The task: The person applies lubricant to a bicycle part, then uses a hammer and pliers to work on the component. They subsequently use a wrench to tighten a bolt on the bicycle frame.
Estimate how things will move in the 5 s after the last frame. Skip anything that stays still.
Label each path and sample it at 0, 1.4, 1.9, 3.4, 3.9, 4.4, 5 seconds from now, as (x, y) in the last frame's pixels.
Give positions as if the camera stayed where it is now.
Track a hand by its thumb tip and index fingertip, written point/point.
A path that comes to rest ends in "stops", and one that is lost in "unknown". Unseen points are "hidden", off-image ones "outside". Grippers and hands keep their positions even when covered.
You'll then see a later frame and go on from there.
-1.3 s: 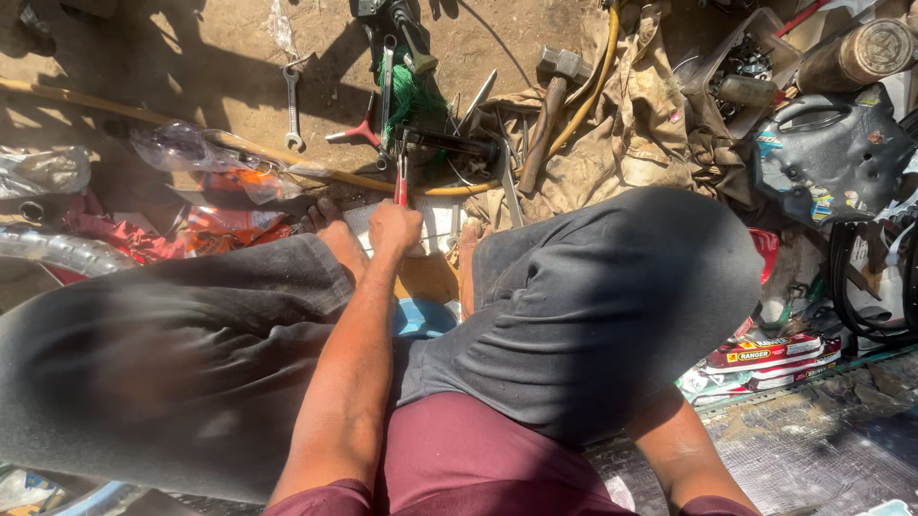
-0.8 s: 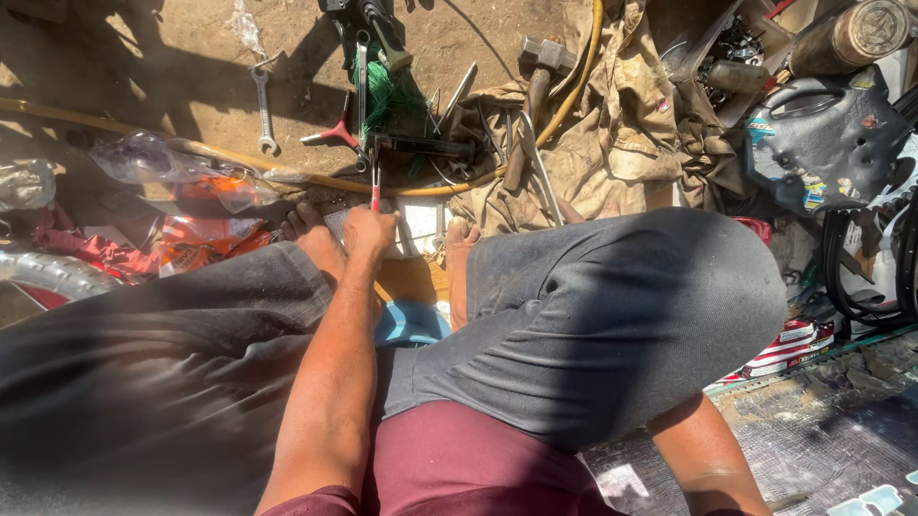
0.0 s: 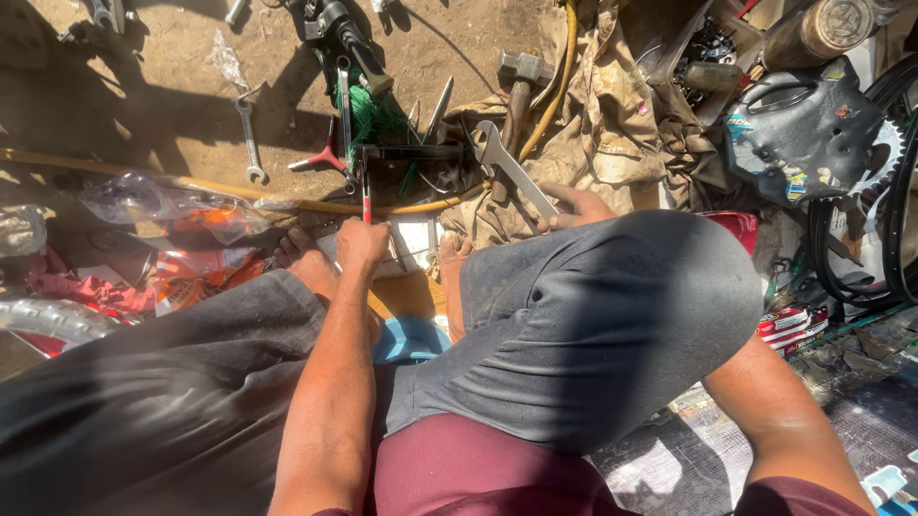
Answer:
metal tube with end nut: (419, 152) (504, 164) hidden (487, 60) (479, 38) (456, 35) (353, 144)
large flat double-ended spanner: (519, 175) (547, 211) stops
worn black bicycle saddle: (803, 136) (803, 136) (803, 136) (871, 154) (838, 183) (802, 212) (802, 212)
red-handled pliers: (366, 189) (344, 154) hidden hidden hidden hidden (405, 290)
left hand: (388, 224)/(368, 228) (363, 167)/(335, 141) (438, 116)/(440, 111) (523, 97)/(511, 100) (533, 84)/(523, 86) (502, 80)/(489, 89) (368, 191)/(369, 182)
right hand: (548, 218)/(542, 183) (514, 205)/(520, 197) (461, 181)/(444, 175) (895, 211)/(881, 205) unknown

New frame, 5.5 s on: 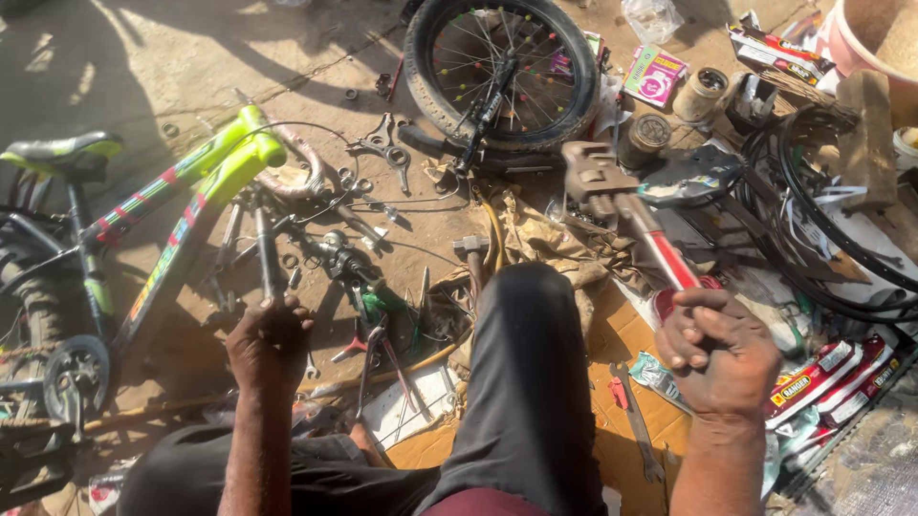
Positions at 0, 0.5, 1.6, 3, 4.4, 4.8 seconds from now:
metal tube with end nut: (267, 261) (172, 254) (297, 269) (364, 315) (243, 260) (249, 250)
red-handled pipe wrench: (641, 226) (295, 335) (321, 323) (319, 339) (185, 302) (186, 297)
left hand: (262, 305)/(275, 301) (208, 308)/(220, 302) (297, 303)/(294, 303) (260, 336)/(263, 342) (204, 305)/(182, 297) (203, 300)/(183, 294)
right hand: (710, 312)/(685, 300) (354, 331)/(339, 349) (350, 246)/(312, 231) (376, 316)/(375, 306) (243, 253)/(254, 244) (258, 242)/(263, 238)

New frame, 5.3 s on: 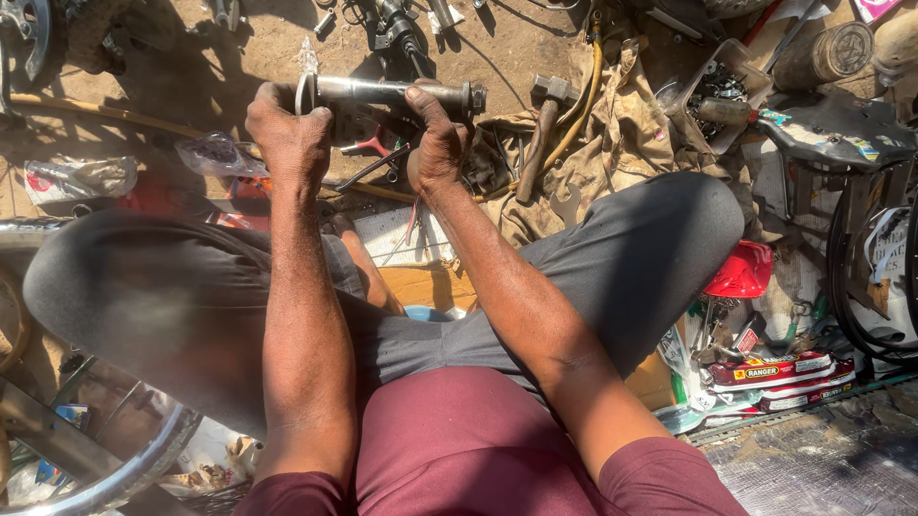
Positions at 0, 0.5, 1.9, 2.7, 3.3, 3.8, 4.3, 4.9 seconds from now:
metal tube with end nut: (394, 95) (453, 177) (462, 152) (462, 152) (462, 152) (462, 152) (431, 172) (363, 82)
red-handled pipe wrench: (306, 100) (325, 98) (434, 86) (425, 94) (368, 131) (333, 79) (337, 76) (322, 81)
left hand: (321, 108)/(303, 93) (327, 90)/(303, 84) (427, 105)/(406, 48) (408, 106)/(399, 57) (357, 78)/(350, 69) (334, 49)/(300, 68) (307, 26)/(305, 63) (304, 35)/(293, 59)
right hand: (415, 97)/(416, 87) (460, 147)/(482, 134) (438, 172)/(439, 183) (432, 170)/(445, 196) (401, 186)/(399, 170) (471, 149)/(474, 132) (448, 172)/(451, 168) (388, 130)/(385, 77)

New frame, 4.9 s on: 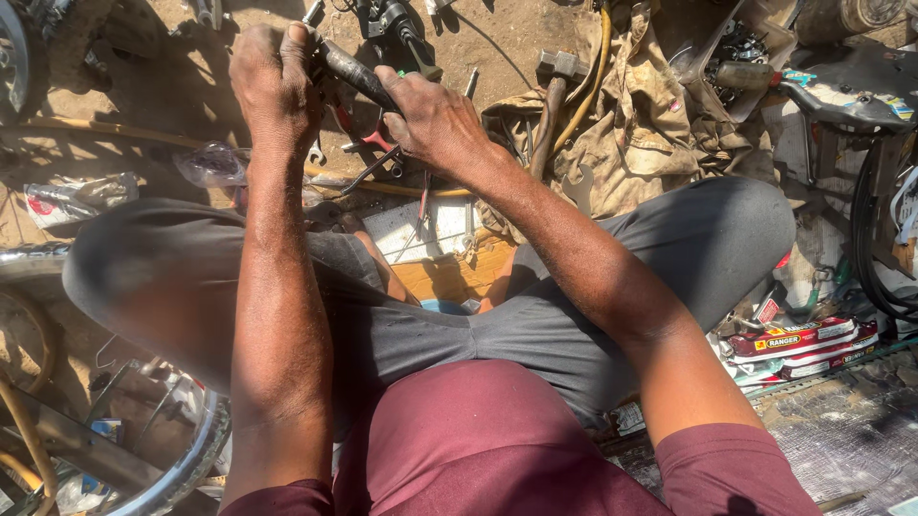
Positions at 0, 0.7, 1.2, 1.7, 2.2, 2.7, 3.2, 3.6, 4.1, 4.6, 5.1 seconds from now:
metal tube with end nut: (364, 79) (336, 99) (337, 79) (330, 87) (363, 76) (380, 87) (351, 72) (379, 97) (401, 68) (383, 45) (368, 79)
red-handled pipe wrench: (317, 72) (306, 95) (288, 92) (296, 89) (296, 76) (311, 75) (300, 79) (302, 104) (300, 117) (263, 113) (266, 126)
left hand: (295, 24)/(286, 51) (314, 58)/(281, 34) (214, 31)/(259, 54) (281, 50)/(265, 54) (285, 57)/(275, 58) (286, 40)/(287, 51) (202, 44)/(222, 32) (390, 89)/(392, 51) (392, 74)/(394, 66) (360, 53)/(366, 40) (358, 65)/(360, 59)
right hand: (389, 119)/(382, 62) (369, 133)/(348, 87) (402, 79)/(394, 62) (435, 118)/(395, 35) (445, 85)/(449, 76) (454, 86)/(459, 76) (455, 65)/(462, 56) (460, 71)/(462, 57) (453, 60)/(449, 31) unknown

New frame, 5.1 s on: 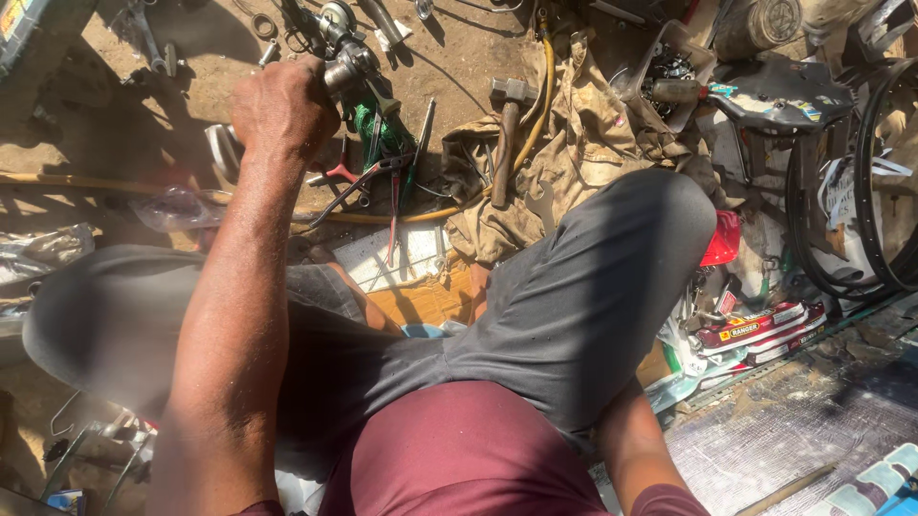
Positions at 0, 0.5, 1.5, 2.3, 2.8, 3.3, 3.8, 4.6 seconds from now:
metal tube with end nut: (324, 80) (321, 86) (334, 87) (343, 91) (338, 88) stops
large flat double-ended spanner: hidden hidden (463, 154) (460, 147) (461, 135) (462, 134) (460, 131) (451, 143)
red-handled pipe wrench: (224, 151) (226, 151) (249, 152) (260, 154) stops
left hand: (313, 88)/(315, 83) (308, 87)/(315, 81) (329, 98)/(327, 86) (334, 95)/(333, 87) (331, 96)/(331, 87) stops
right hand: (644, 213)/(646, 201) (634, 216)/(636, 198) (466, 203)/(449, 154) (453, 185)/(437, 144) (456, 176)/(442, 132) (452, 172)/(436, 128) (451, 172)/(438, 130) (445, 197)/(425, 132)

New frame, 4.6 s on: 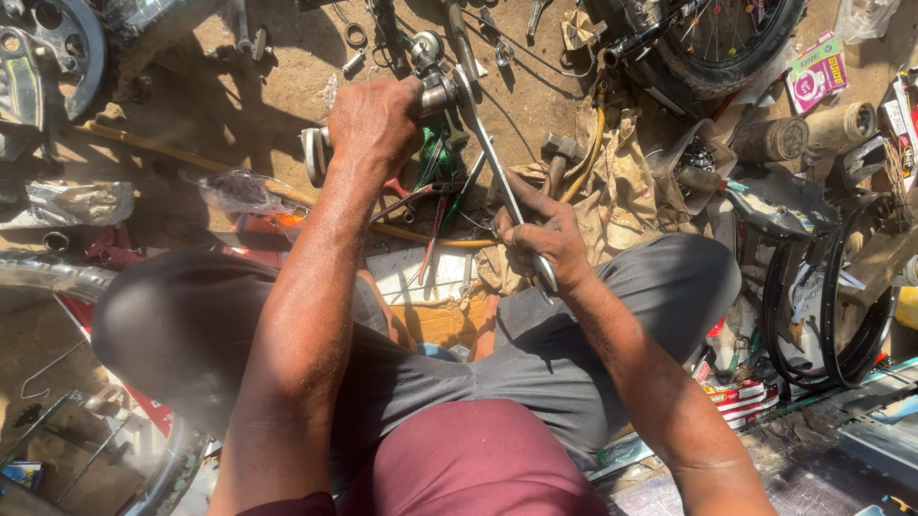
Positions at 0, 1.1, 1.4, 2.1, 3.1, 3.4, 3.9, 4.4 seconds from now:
metal tube with end nut: (416, 103) (398, 102) (409, 102) (420, 101) (467, 129) (467, 127) (461, 122) (461, 116)
large flat double-ended spanner: (502, 179) (470, 160) (460, 147) (538, 166) (592, 159) (593, 157) (582, 152) (577, 138)
red-handled pipe wrench: (314, 155) (302, 154) (309, 145) (315, 152) (370, 171) stops
left hand: (403, 119)/(408, 102) (392, 119)/(401, 101) (393, 123)/(402, 109) (409, 113)/(407, 104) (458, 122)/(456, 123) (457, 123)/(455, 122) (453, 123)/(449, 121) (450, 121)/(447, 116)
right hand: (512, 238)/(500, 170) (481, 203)/(480, 177) (445, 151)/(448, 150) (552, 229)/(537, 170) (619, 200)/(592, 164) (617, 194)/(598, 172) (602, 197)/(585, 156) (617, 172)/(588, 133)

